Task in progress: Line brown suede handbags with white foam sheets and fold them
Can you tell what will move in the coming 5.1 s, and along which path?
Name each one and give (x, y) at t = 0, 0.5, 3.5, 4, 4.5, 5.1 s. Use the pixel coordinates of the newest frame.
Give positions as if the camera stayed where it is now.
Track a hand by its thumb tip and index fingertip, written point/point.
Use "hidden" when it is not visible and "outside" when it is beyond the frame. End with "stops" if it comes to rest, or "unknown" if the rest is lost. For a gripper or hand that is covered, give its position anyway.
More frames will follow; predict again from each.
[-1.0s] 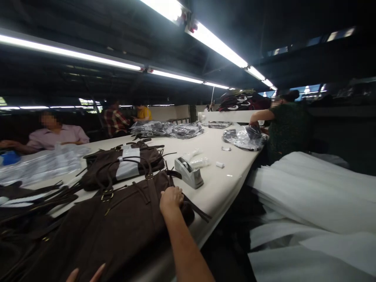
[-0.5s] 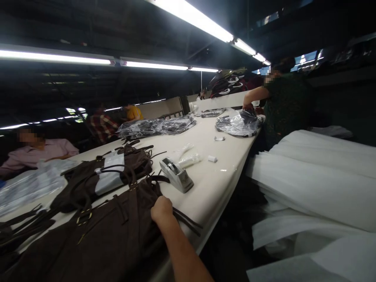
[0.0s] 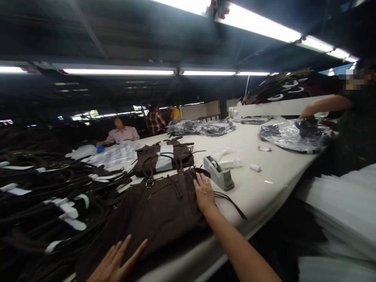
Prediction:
brown suede handbag: (154, 222) (156, 217) (146, 217) stops
white foam strip: hidden hidden outside outside outside (195, 236)
left hand: (114, 267)/(141, 247) (103, 277)/(124, 237) unknown
right hand: (199, 186)/(194, 178) (187, 193)/(193, 186) unknown

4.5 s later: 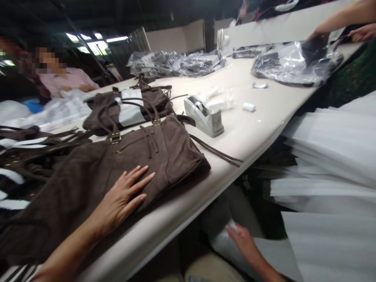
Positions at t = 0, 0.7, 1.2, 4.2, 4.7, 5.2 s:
brown suede handbag: (112, 180) (112, 180) (112, 180) (104, 192) (117, 199) (114, 180)
white foam strip: (223, 227) (175, 191) hidden (150, 249) (130, 232) (111, 215)
left hand: (143, 195)/(152, 176) (136, 193)/(144, 175) (132, 216)/(146, 200) (104, 218)/(138, 186) (136, 224)/(160, 197) (109, 255)/(130, 237)
right hand: (230, 224)/(228, 236) (164, 151)/(166, 154) unknown

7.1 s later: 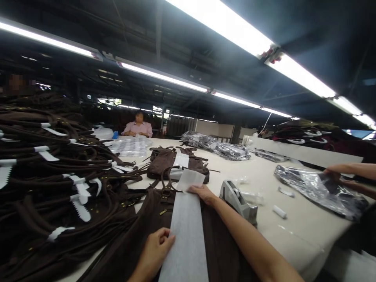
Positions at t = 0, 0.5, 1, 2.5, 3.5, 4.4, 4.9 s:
white foam strip: (187, 231) (187, 225) (186, 222) (179, 238) (179, 257) (181, 259) (184, 233)
left hand: (178, 234)/(175, 240) (191, 212)/(186, 219) (187, 212)/(183, 217) (184, 210)/(178, 213) (182, 212)/(177, 214) (184, 224)/(191, 213) (195, 234)/(194, 211)

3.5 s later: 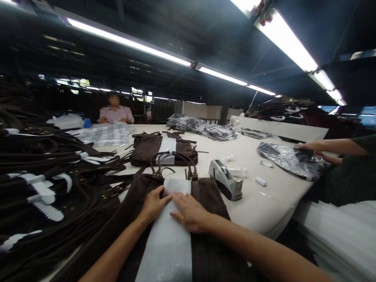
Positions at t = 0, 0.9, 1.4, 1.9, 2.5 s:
white foam strip: (169, 235) (171, 237) (173, 214) stops
left hand: (170, 195)/(164, 198) (172, 206)/(179, 195) (184, 213)/(182, 192) (183, 212)/(182, 192) (178, 212)/(180, 192)
right hand: (172, 212)/(172, 194) (180, 208)/(169, 208) (228, 167)/(226, 168) (233, 171)/(235, 176) (239, 166)/(236, 170)

